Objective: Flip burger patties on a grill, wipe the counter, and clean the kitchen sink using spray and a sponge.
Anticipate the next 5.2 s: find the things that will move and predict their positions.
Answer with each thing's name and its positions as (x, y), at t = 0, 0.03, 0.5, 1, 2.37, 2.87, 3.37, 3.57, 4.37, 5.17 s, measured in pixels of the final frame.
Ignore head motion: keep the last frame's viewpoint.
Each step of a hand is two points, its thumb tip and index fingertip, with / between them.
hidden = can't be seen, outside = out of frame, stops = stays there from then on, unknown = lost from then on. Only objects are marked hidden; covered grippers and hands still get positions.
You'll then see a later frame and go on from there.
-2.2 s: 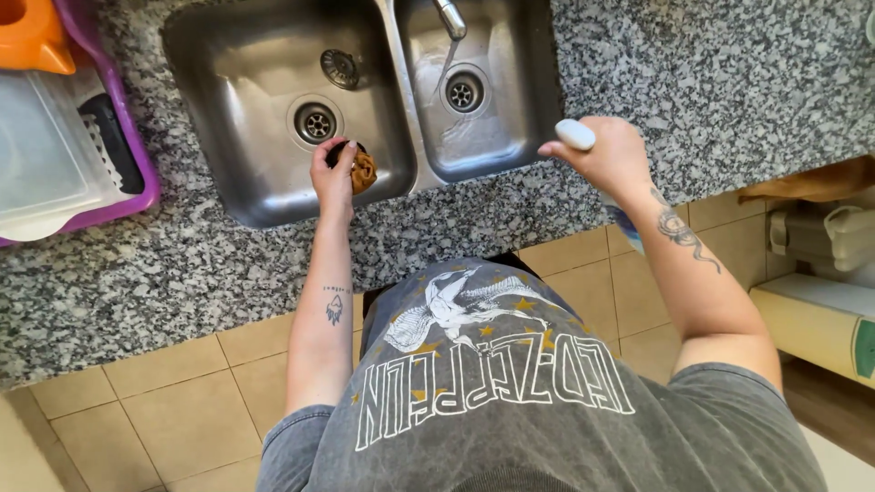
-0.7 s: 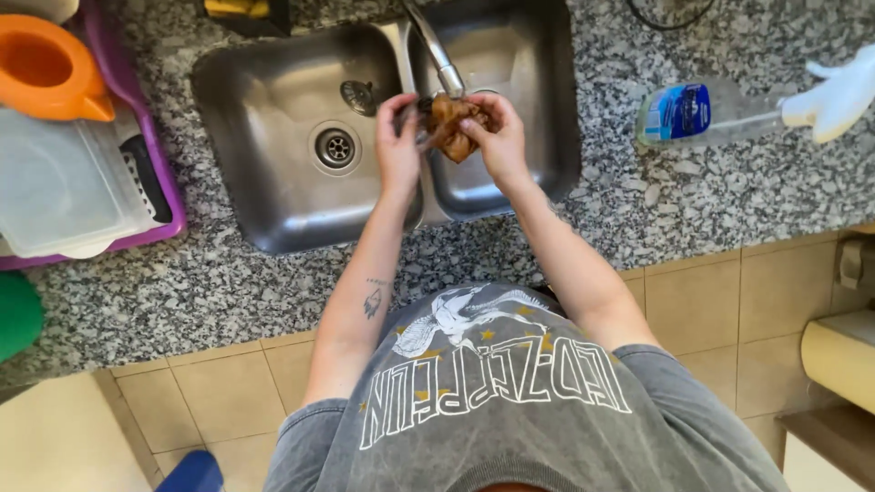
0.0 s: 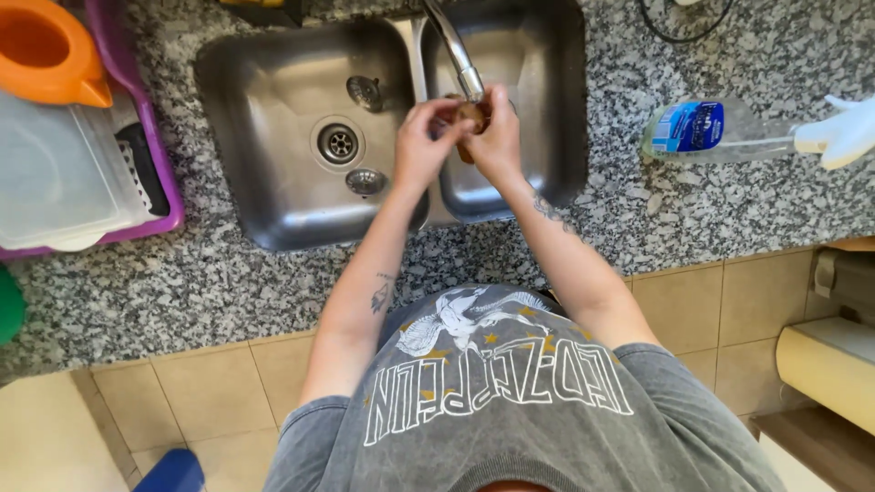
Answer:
brown cleaning cloth: (469, 126) (470, 126) (493, 132) (484, 69) (536, 199) (501, 175) (462, 168) (520, 158) (472, 205) (463, 209)
left hand: (466, 126)/(453, 111) (477, 125)/(464, 107) (452, 120)/(455, 110) (374, 205)/(375, 201) (373, 202)/(371, 201) (368, 203)/(369, 202) (365, 197)/(367, 196) (370, 198)/(370, 197) (371, 204)/(370, 203) (377, 206)/(376, 206)
right hand: (461, 127)/(478, 104) (467, 128)/(479, 108) (485, 129)/(506, 102) (471, 90)/(475, 71) (525, 205)/(545, 200) (511, 176)/(499, 165) (475, 168)/(464, 151) (509, 170)/(511, 162) (475, 205)/(475, 204) (460, 212)/(462, 204)

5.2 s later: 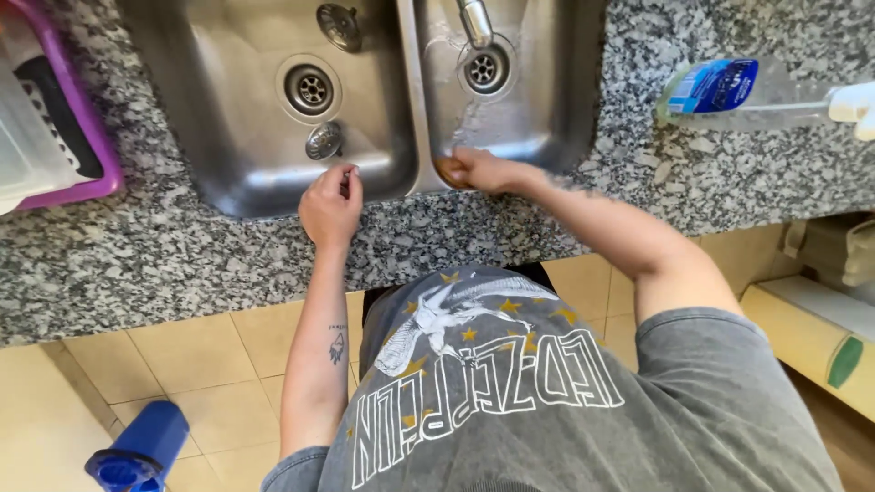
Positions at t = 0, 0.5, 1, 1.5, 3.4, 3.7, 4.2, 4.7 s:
brown cleaning cloth: (450, 169) outside (481, 115) (560, 93) outside outside (522, 163) hidden
left hand: (352, 171)/(351, 170) (349, 167)/(350, 165) (347, 168)/(347, 165) (348, 169)/(347, 168) (337, 169)/(339, 167) (344, 169)/(344, 168) (355, 160)/(355, 157) (405, 7)/(436, 12)
right hand: (446, 173)/(448, 164) (504, 12)/outside (479, 113)/(476, 101) (533, 133)/(531, 120) (435, 11)/(428, 5) outside (508, 160)/(516, 158) (413, 39)/(433, 37)

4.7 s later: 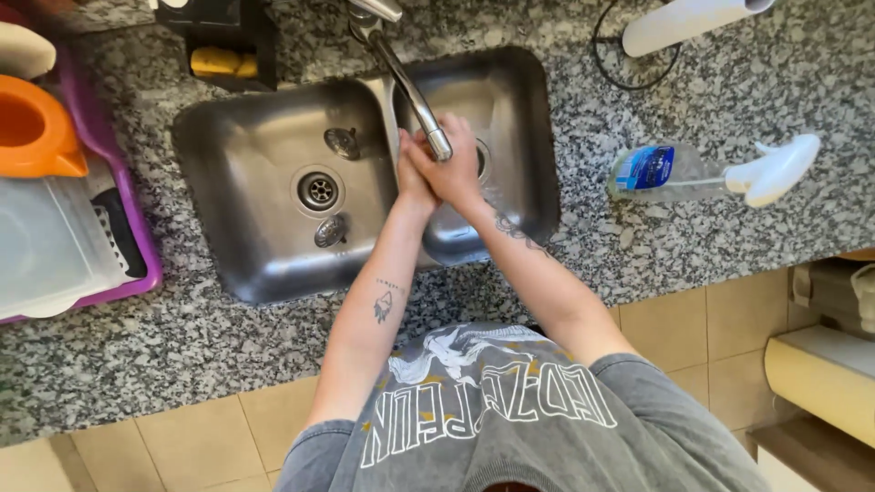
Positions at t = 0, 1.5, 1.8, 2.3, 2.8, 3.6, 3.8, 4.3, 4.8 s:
brown cleaning cloth: hidden (446, 176) (453, 173) (467, 193) (442, 176) (481, 153) (465, 174) (479, 163) (482, 148)
left hand: (403, 128)/(427, 129) (426, 151)/(421, 148) (443, 152)/(442, 150) (441, 152)/(441, 141) (430, 165)/(431, 143) (387, 174)/(391, 160) (423, 158)/(428, 153) (458, 177)/(457, 169) (477, 186)/(473, 163)
right hand: (407, 154)/(422, 151) (472, 153)/(465, 154) (456, 190)/(461, 164) (456, 173)/(462, 165) (467, 149)/(467, 153) (560, 106)/(550, 105) (491, 156)/(489, 136) (508, 120)/(505, 131) (492, 141)/(500, 127)

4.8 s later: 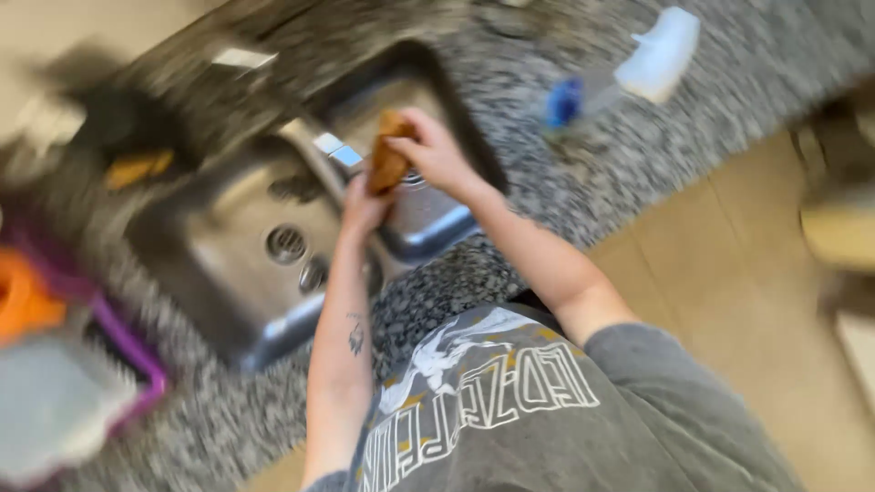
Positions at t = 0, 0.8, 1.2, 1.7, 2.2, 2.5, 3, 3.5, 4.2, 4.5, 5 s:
brown cleaning cloth: (388, 150) (378, 160) (342, 115) (386, 166) (354, 133) (354, 134) (354, 137) (374, 184) (352, 186) (338, 182) (365, 180)
left hand: (403, 185)/(393, 166) (386, 193)/(361, 177) (362, 223)/(363, 213) (358, 222)/(358, 194) (352, 140)/(353, 144) (359, 146)/(360, 153) (356, 181)/(352, 172) (356, 190)/(357, 187) (331, 151)/(349, 150) (315, 141)/(330, 138) (352, 160)/(368, 155)
right hand: (390, 141)/(391, 125) (366, 168)/(362, 158) (326, 150)/(337, 130) (373, 181)/(383, 184) (354, 140)/(358, 134) (352, 130)/(346, 120) (344, 138)/(337, 109) (367, 183)/(373, 168) (361, 215)/(352, 196) (393, 175)/(385, 170) (362, 184)/(366, 162)

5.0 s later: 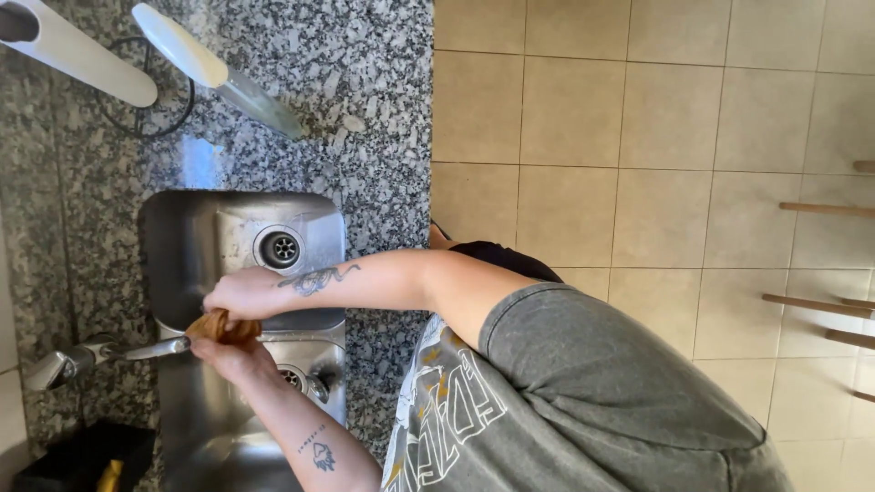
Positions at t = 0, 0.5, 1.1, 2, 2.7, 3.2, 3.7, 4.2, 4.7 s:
brown cleaning cloth: (223, 328) (230, 334) (223, 317) (264, 299) (249, 312) (226, 323) (214, 320) (235, 317) (324, 320)
left hand: (188, 335)/(199, 314) (216, 338)/(203, 338) (233, 343)/(213, 342) (233, 347)/(234, 348) (213, 339)/(206, 338) (192, 352)/(197, 339) (236, 316)/(199, 328) (232, 326)/(203, 332) (309, 410)/(301, 409)
right hand: (227, 330)/(212, 315) (224, 291)/(203, 287) (190, 315)/(199, 307) (208, 342)/(212, 338) (218, 319)/(214, 308) (244, 313)/(242, 293) (215, 314)/(200, 314) (259, 305)/(220, 295) (310, 328)/(333, 312)

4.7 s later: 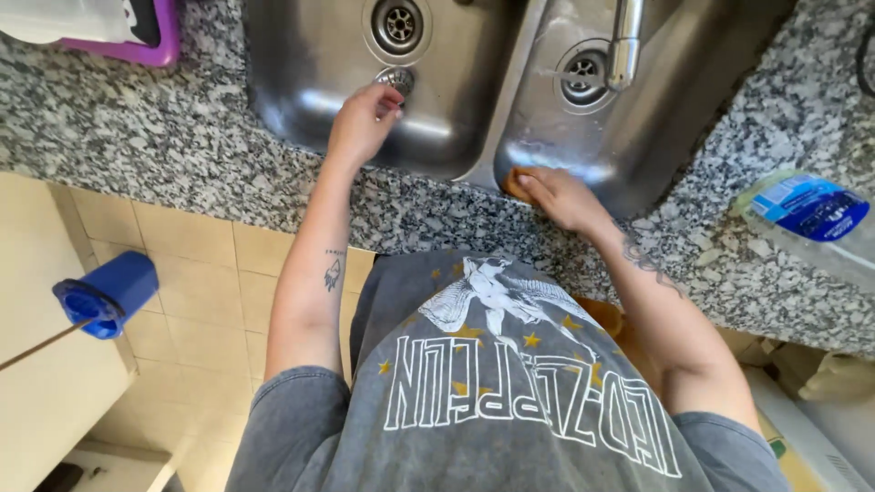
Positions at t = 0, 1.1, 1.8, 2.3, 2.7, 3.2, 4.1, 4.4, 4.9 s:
brown cleaning cloth: (520, 183) (549, 197) (510, 146) (459, 133) (307, 131) (566, 81) (629, 129) (607, 126) (627, 142)
round metal sink strainer: (395, 82) (391, 95) (371, 92) (310, 62) (305, 35) (517, 84) (560, 72) (550, 84) (581, 78)
left hand: (393, 113)/(396, 100) (405, 116)/(405, 83) (359, 82)/(374, 60) (261, 31)/outside (257, 11)/outside (490, 59)/(519, 57) (578, 93)/(576, 66) (549, 134)/(564, 128) (454, 95)/(461, 87)
right hand: (519, 172)/(521, 187) (547, 192)/(555, 191) (524, 108)/(524, 109) (392, 148)/(408, 154) (294, 131)/(307, 138) (615, 71)/(605, 29) (680, 66)/(647, 91) (587, 110)/(586, 120) (604, 102)/(605, 103)

